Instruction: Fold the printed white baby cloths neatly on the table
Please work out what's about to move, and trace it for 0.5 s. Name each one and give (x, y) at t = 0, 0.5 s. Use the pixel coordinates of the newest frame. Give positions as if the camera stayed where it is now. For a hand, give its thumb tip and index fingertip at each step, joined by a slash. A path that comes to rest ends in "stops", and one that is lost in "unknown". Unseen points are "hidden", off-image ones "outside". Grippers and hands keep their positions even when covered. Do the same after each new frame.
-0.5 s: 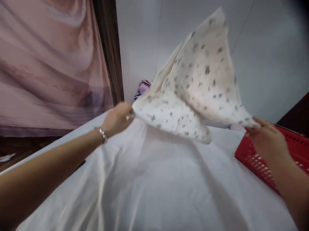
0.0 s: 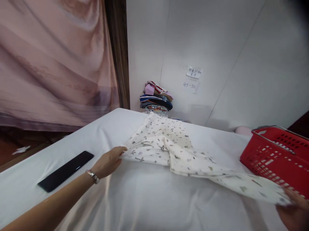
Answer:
left hand: (120, 162)/(127, 155) (145, 154)/(148, 149)

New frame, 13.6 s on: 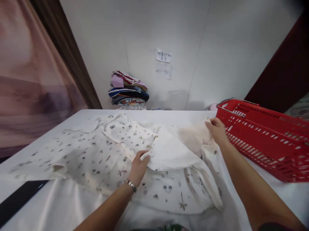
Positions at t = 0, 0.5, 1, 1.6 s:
printed white baby cloth: (133, 157) (130, 157) (126, 156) (129, 155)
left hand: (151, 156)/(150, 152) (150, 160)/(151, 159) (153, 166)/(150, 158) (154, 164)/(152, 157)
right hand: (205, 124)/(205, 124) (159, 165)/(159, 167) (160, 172)/(154, 170) (162, 176)/(156, 172)

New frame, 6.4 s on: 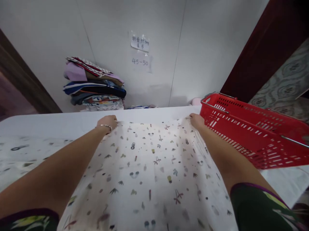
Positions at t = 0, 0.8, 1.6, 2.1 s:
printed white baby cloth: (142, 167) (139, 164) (117, 169) (116, 170)
right hand: (192, 119)/(189, 117) (183, 126)/(185, 122) (215, 182)/(217, 180) (243, 186)/(241, 180)

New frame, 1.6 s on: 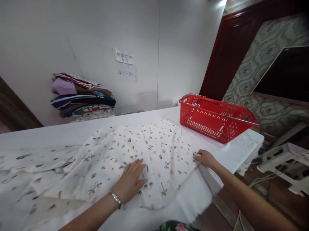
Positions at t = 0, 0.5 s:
left hand: (144, 179)/(145, 166) (156, 189)/(157, 174)
right hand: (195, 158)/(197, 156) (214, 157)/(213, 153)

